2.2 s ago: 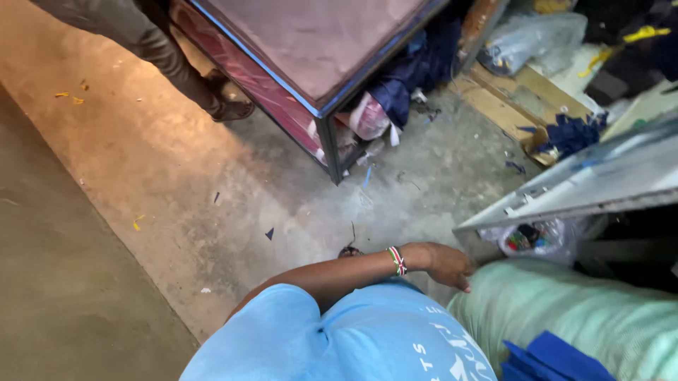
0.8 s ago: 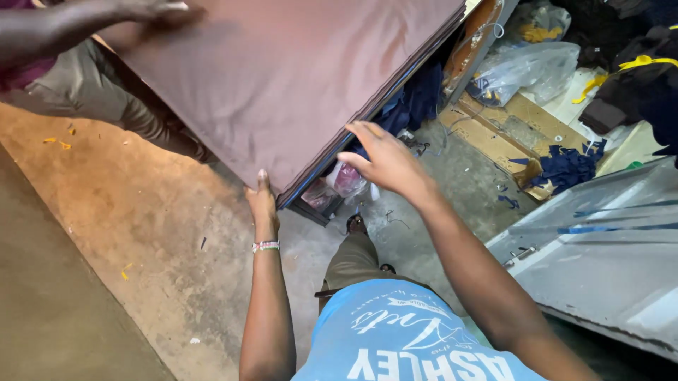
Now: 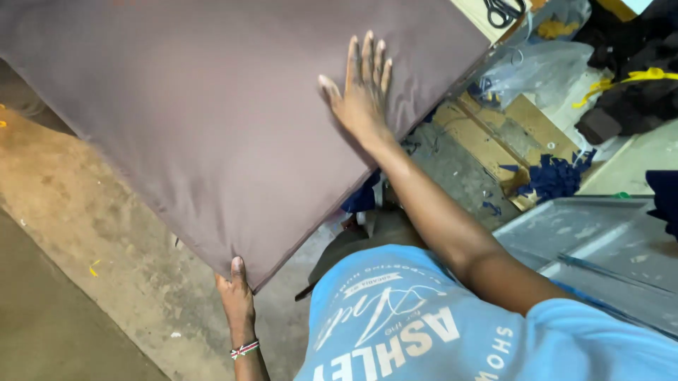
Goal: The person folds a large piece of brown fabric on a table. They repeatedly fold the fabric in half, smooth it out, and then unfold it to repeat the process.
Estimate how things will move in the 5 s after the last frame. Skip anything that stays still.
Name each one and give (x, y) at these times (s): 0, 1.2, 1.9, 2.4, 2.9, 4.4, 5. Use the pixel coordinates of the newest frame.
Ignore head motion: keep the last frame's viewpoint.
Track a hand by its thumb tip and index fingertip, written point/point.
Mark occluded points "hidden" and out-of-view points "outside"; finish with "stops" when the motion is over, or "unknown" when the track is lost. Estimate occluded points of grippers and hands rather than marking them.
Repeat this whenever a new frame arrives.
left hand: (235, 263)/(225, 254) (235, 228)/(199, 221) (237, 226)/(201, 218) (246, 215)/(207, 213) (245, 214)/(207, 211) (228, 247)/(224, 242) (231, 247)/(219, 240)
right hand: (323, 84)/(358, 46) (435, 10)/(448, 3) (441, 7)/(455, 21) outside (494, 13)/(490, 10) (379, 109)/(375, 96) (380, 110)/(375, 99)

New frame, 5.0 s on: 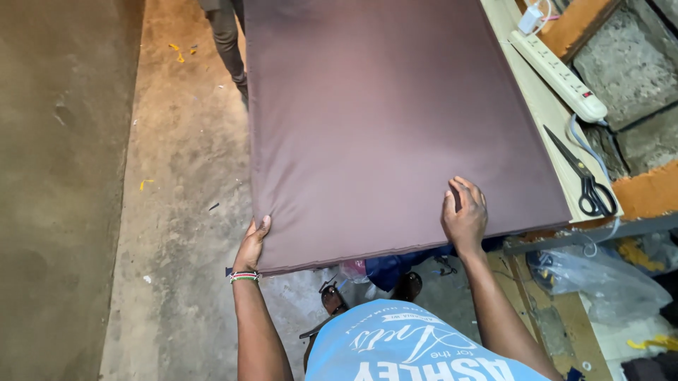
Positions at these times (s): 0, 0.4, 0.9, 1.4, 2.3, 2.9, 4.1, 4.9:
left hand: (265, 219)/(260, 209) (266, 218)/(262, 208) (265, 217)/(262, 206) (266, 216)/(263, 206) (266, 215)/(265, 205) (271, 213)/(268, 202) (311, 227)/(292, 205) (312, 225)/(296, 201)
right hand: (449, 193)/(450, 183) (449, 195)/(450, 184) (450, 194)/(451, 183) (451, 194)/(451, 183) (449, 194)/(451, 183) (316, 236)/(316, 208) (311, 238)/(308, 213) (317, 236)/(313, 211)

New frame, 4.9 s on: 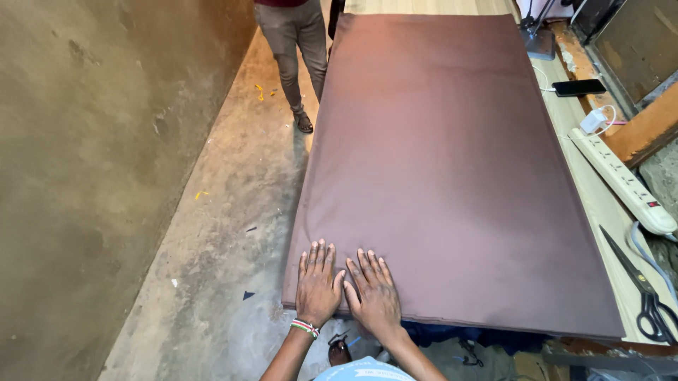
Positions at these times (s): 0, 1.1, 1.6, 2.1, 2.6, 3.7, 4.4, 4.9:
large brown fabric sheet: hidden (249, 25) (249, 25) (203, 205) (184, 204) (184, 279) (168, 275) (63, 280)
left hand: (343, 273)/(333, 247) (319, 292)/(322, 271) (239, 291)/(254, 288) (87, 231)/(119, 214) (153, 327)/(142, 293) outside outside outside
right hand: (346, 285)/(347, 260) (336, 286)/(336, 262) (292, 304)/(297, 288) (217, 224)/(224, 204) (190, 288)/(194, 266) (258, 317)/(268, 284) (309, 365)/(291, 359) outside

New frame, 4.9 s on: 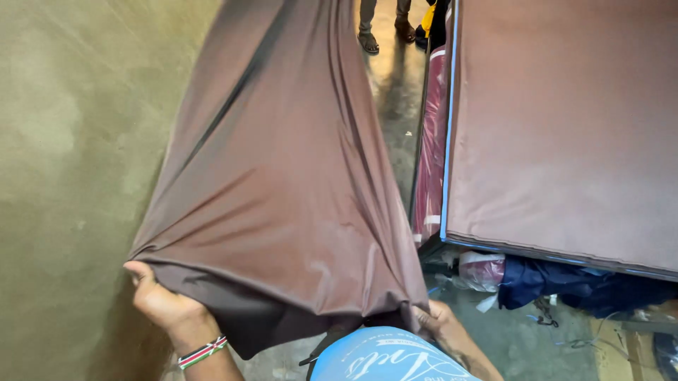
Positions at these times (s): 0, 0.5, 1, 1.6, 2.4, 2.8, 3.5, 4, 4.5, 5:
large brown fabric sheet: (286, 180) (367, 178) (382, 177) (357, 129) (399, 151) (399, 183) (351, 168) (379, 155) (388, 165) (379, 144)
left hand: (128, 262)/(143, 248) (256, 191)/(256, 186) (331, 220)/(330, 216) (307, 229)/(310, 228) (363, 247)/(370, 236) (301, 244)/(305, 235) (375, 218)/(378, 216) (379, 219)/(382, 217) (320, 213)/(322, 215) (388, 229)/(391, 231)
right hand: (415, 307)/(408, 303) (454, 315)/(448, 304) (412, 278)/(410, 282) (412, 246)/(418, 250) (441, 247)/(440, 245) (506, 249)/(505, 253) (389, 244)/(390, 238) (386, 246)/(387, 240) (439, 235)/(443, 231) (399, 247)/(399, 238)

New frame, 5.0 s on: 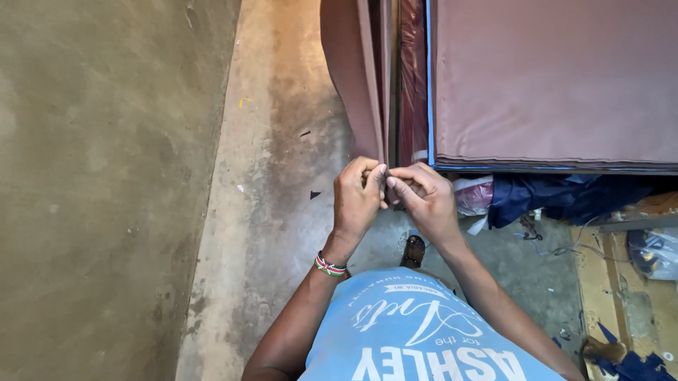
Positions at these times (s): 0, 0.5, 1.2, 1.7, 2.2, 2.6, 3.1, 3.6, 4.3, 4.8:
large brown fabric sheet: (360, 79) (358, 99) (364, 110) (369, 90) (376, 98) (293, 122) (156, 125) (213, 92) (496, 59) (558, 57)
left hand: (379, 166)/(383, 167) (372, 168)/(379, 168) (366, 172)/(374, 172) (362, 173)/(371, 171) (349, 160)/(355, 169) (265, 115)/(261, 136) unknown
right hand: (393, 180)/(392, 171) (385, 181)/(386, 173) (380, 182)/(378, 175) (378, 182)/(376, 177) (373, 179)/(368, 176) (373, 177)/(364, 188) (327, 201)/(325, 202) (417, 164)/(420, 174) outside outside

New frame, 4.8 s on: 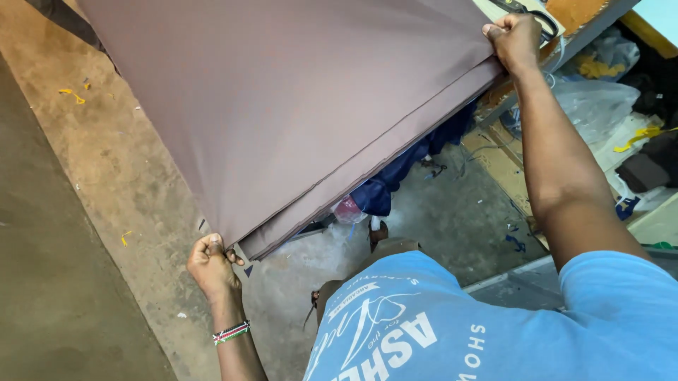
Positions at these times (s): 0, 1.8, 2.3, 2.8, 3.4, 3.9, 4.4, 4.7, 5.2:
large brown fabric sheet: (281, 90) (311, 89) (309, 93) (322, 84) (344, 103) (298, 130) (265, 127) stops
left hand: (215, 236)/(220, 238) (248, 234)/(245, 237) (247, 232)/(245, 235) (266, 187)/(236, 169) (270, 190)/(243, 174) (268, 190)/(241, 175) (269, 192)/(239, 171) (258, 206)/(228, 205) (258, 211)/(253, 205)

